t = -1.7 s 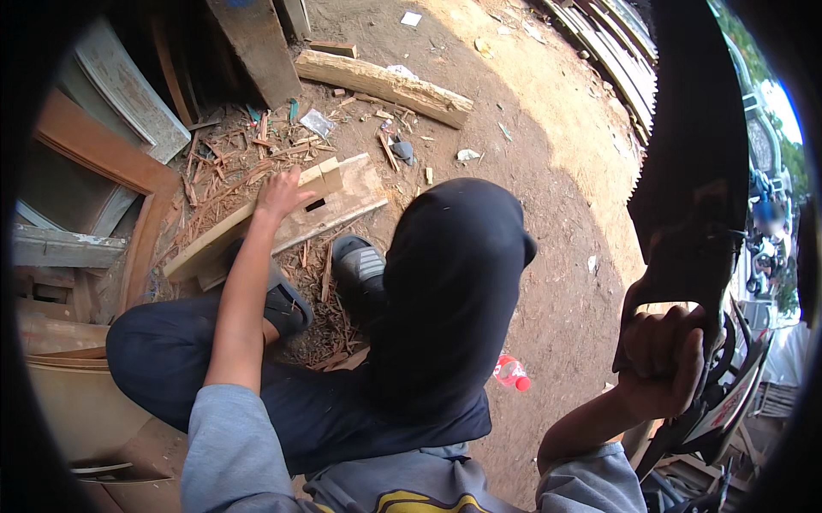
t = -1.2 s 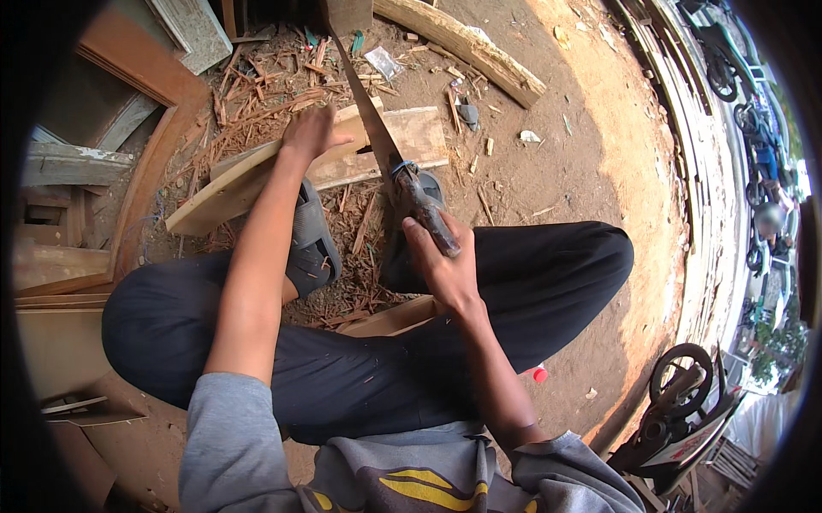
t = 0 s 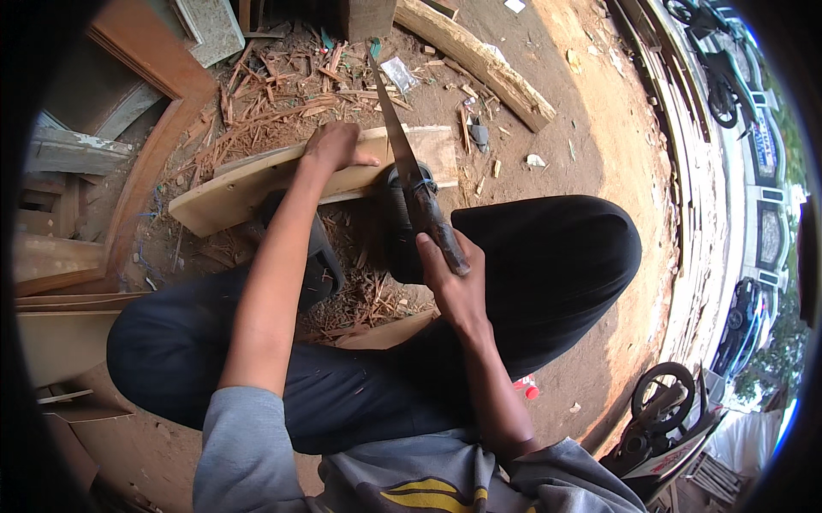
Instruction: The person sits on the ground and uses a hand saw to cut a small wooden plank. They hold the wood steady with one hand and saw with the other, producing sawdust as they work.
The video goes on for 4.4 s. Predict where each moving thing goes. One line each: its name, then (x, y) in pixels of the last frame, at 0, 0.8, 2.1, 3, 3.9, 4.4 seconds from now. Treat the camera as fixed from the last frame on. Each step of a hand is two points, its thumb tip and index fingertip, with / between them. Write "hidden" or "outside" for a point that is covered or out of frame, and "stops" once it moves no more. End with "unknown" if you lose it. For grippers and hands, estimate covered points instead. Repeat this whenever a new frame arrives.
hand saw: (411, 177) (421, 216) (432, 240) (423, 229) (438, 262) (425, 223)
right hand: (420, 236)/(427, 255) (437, 288)/(440, 302) (457, 324)/(457, 337) (438, 309)/(440, 317) (454, 345)/(453, 352) (434, 296)/(439, 311)

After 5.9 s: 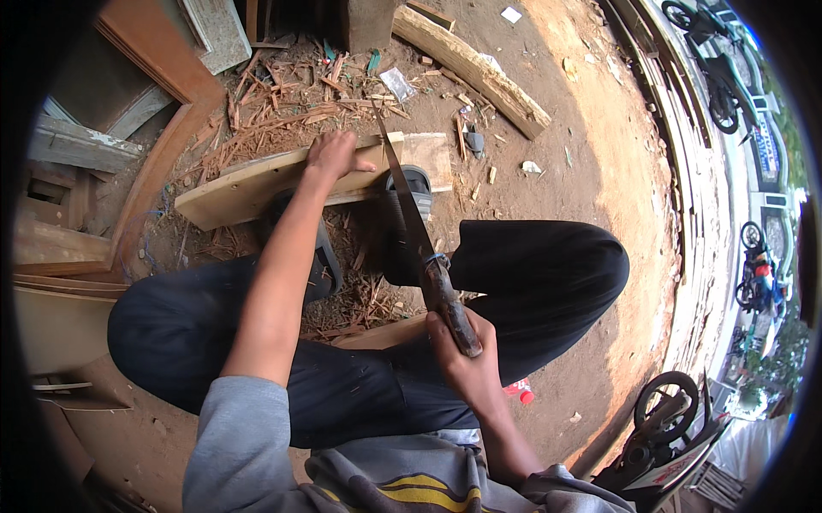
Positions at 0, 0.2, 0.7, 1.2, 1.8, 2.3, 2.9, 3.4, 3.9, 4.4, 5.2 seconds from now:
hand saw: (419, 240) (421, 244) (412, 225) (432, 277) (414, 207) (426, 262) (416, 212) (426, 268) (412, 235) (416, 235) (419, 252)
right hand: (432, 320)/(436, 334) (436, 323)/(441, 336) (423, 301)/(428, 313) (444, 351)/(449, 366) (425, 275)/(431, 293) (440, 340)/(443, 355) (427, 290)/(429, 299) (437, 345)/(440, 357) (419, 304)/(426, 316) (417, 304)/(426, 319) (419, 314)/(423, 322)

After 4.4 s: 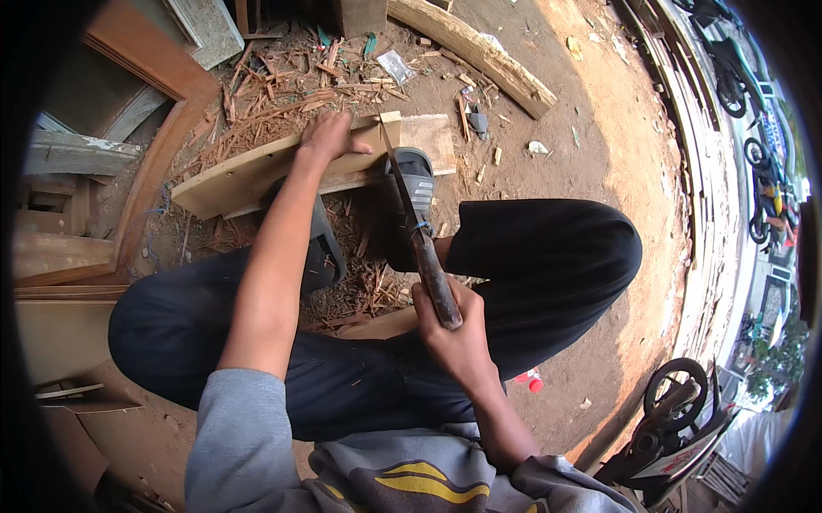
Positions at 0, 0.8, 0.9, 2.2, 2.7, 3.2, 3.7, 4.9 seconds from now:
hand saw: (414, 221) (418, 239) (414, 230) (415, 212) (411, 203) (406, 206) (421, 213) (396, 136)
right hand: (417, 293)/(427, 308) (419, 304)/(424, 312) (417, 296)/(423, 304) (439, 289)/(443, 301) (422, 273)/(428, 285) (419, 276)/(423, 290) (442, 288)/(445, 302) (409, 184)/(411, 198)

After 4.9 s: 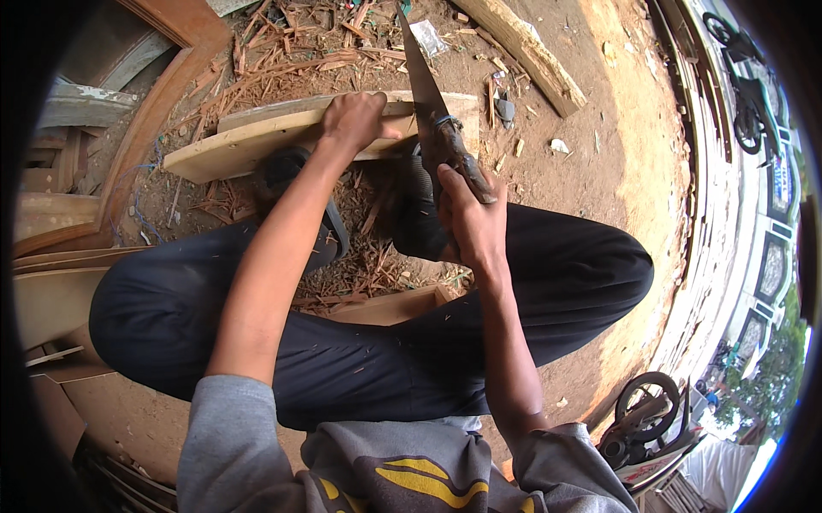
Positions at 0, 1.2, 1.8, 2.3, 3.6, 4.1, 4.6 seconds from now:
hand saw: (434, 115) (522, 220) (446, 225) (448, 223) (461, 259) (451, 274) (453, 249)
light wooden plank with small holes: (289, 132) (313, 131) stops
left hand: (397, 136)/(373, 111) (378, 144)/(383, 118) (377, 141)/(396, 108) (381, 142)/(407, 126) (369, 138)/(391, 102) stops
right hand: (442, 171)/(439, 185) (525, 329)/(519, 337) (458, 301)/(456, 311) (457, 299)/(459, 315) (470, 340)/(473, 353) (459, 358)/(464, 371) (462, 332)/(464, 345)

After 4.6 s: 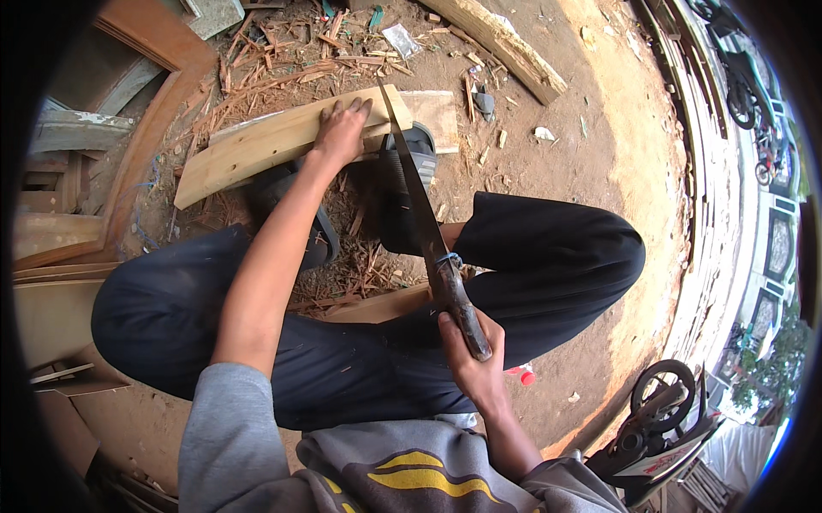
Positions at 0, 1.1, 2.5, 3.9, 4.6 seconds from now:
hand saw: (430, 239) (429, 185) (400, 129) (414, 166) (414, 164)
light wooden plank with small holes: (292, 140) (286, 133) (295, 126) (304, 125) (305, 122)
left hand: (351, 137)/(367, 100) (370, 130)/(354, 100) (356, 152)/(363, 81) (385, 140)/(371, 84) (370, 132)/(371, 84)
right hand: (444, 322)/(448, 336) (441, 264)/(446, 275) (400, 178)/(403, 193) (417, 218)/(418, 232) (417, 226)/(418, 242)

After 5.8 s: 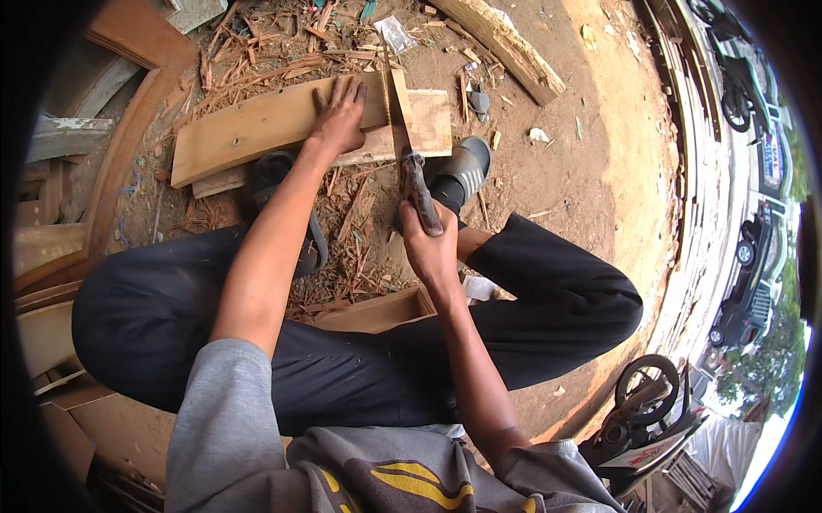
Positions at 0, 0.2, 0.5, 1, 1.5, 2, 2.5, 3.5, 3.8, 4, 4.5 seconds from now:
hand saw: (405, 147) (409, 172) (402, 142) (402, 142) (404, 148) (405, 170) (414, 199) (403, 158) (411, 149) (410, 147) (408, 170)
left hand: (353, 129)/(361, 83) (354, 129)/(360, 82) (353, 129)/(362, 83) (353, 131)/(361, 85) (354, 130)/(360, 84) (353, 129)/(360, 85) (352, 125)/(361, 81) (322, 147)/(322, 79) (309, 134)/(325, 82) stops
right hand: (408, 211)/(410, 225) (416, 234)/(419, 249) (404, 203)/(406, 216) (401, 202)/(403, 218) (409, 211)/(412, 228) (413, 233)/(416, 254) (420, 258)/(421, 276) (406, 220)/(407, 233) (419, 208)/(419, 223) (420, 206)/(419, 224) (410, 233)/(411, 252)

